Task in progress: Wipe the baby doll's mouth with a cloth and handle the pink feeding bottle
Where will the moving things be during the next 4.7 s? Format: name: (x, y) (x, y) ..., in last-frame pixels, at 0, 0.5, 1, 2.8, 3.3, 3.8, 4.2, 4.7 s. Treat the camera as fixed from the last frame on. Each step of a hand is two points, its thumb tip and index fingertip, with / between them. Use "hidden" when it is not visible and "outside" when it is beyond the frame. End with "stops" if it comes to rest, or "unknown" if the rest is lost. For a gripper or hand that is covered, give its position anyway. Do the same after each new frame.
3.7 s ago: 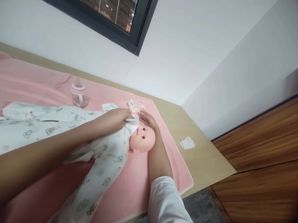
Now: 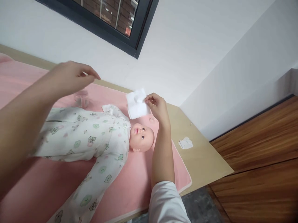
white wiping cloth: (137, 103) (143, 113) (139, 100) (138, 105) stops
pink feeding bottle: (81, 98) (81, 98) (81, 95) hidden (81, 94) (95, 80) (112, 97) (113, 100)
clear bottle cap: (152, 120) (152, 120) (152, 120) (154, 118) (155, 118) (162, 97) (138, 89) (129, 93)
left hand: (93, 78)/(95, 79) (83, 88)/(75, 70) (81, 97)/(85, 92) unknown
right hand: (147, 101)/(145, 101) (149, 107)/(145, 105) (145, 106)/(147, 96) (153, 115)/(155, 114) (151, 117)/(155, 114) (157, 95)/(164, 92) (130, 91)/(141, 76) (120, 96)/(128, 79)

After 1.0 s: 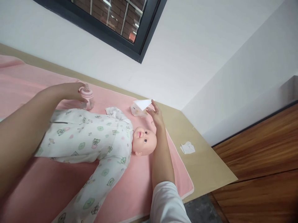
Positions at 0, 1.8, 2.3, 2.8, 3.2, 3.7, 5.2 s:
pink feeding bottle: (87, 98) hidden (87, 97) (102, 84) (119, 102) (119, 104) (129, 107)
clear bottle cap: (153, 124) (156, 122) (157, 121) (165, 101) (144, 95) (134, 97) (134, 93)
right hand: (148, 109)/(150, 100) (154, 118)/(156, 118) (153, 121)/(157, 117) (160, 99)/(167, 96) (136, 96)/(145, 82) (126, 100)/(133, 84) (113, 117)/(137, 79)

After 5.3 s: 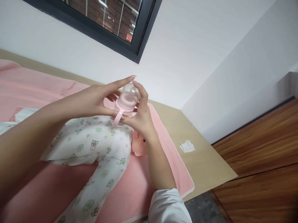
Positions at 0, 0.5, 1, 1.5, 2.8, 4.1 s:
pink feeding bottle: (124, 106) (158, 101) (156, 112) (156, 117) stops
clear bottle cap: (130, 92) (167, 93) (162, 106) (161, 113) stops
left hand: (126, 110)/(132, 76) (123, 118)/(131, 103) (137, 179)/(151, 161) (137, 216)/(151, 200) (132, 218)/(142, 202) (130, 217)/(141, 200)
right hand: (112, 116)/(132, 80) (151, 99)/(171, 86) (154, 111)/(165, 102) (155, 118)/(163, 109) (155, 118)/(163, 109) (159, 121)/(166, 115)

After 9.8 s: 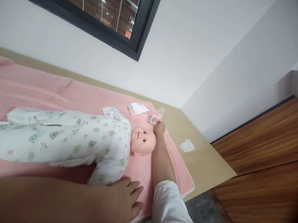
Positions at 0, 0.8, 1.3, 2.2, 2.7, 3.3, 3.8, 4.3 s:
pink feeding bottle: (157, 117) (157, 117) (156, 117) (154, 106) (132, 109) (124, 107) (120, 108) (119, 112)
clear bottle cap: (161, 112) (161, 112) (160, 112) (161, 101) (146, 98) (139, 100) (137, 102) (134, 109)
left hand: (133, 217)/(141, 202) (131, 220)/(141, 203) (130, 221)/(141, 203) (140, 193)/(141, 186) (125, 104)/(122, 102) (127, 118)/(129, 93) (121, 115)/(131, 90) (119, 115)/(128, 110)
right hand: (158, 124)/(156, 122) (160, 114)/(165, 111) (156, 113)/(161, 110) (156, 100)/(161, 96) (139, 105)/(143, 85) (125, 110)/(134, 85) (127, 109)/(133, 85) (124, 116)/(125, 98)

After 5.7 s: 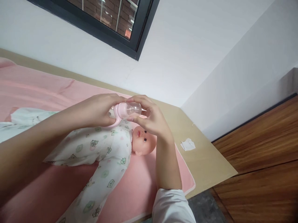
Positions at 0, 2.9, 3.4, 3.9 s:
pink feeding bottle: (118, 111) (84, 98) (82, 98) (81, 98)
left hand: (115, 116)/(126, 109) (84, 102)/(83, 92) unknown
right hand: (125, 117)/(123, 101) (149, 117)/(154, 114) (150, 115)/(154, 113) (154, 113)/(156, 111)

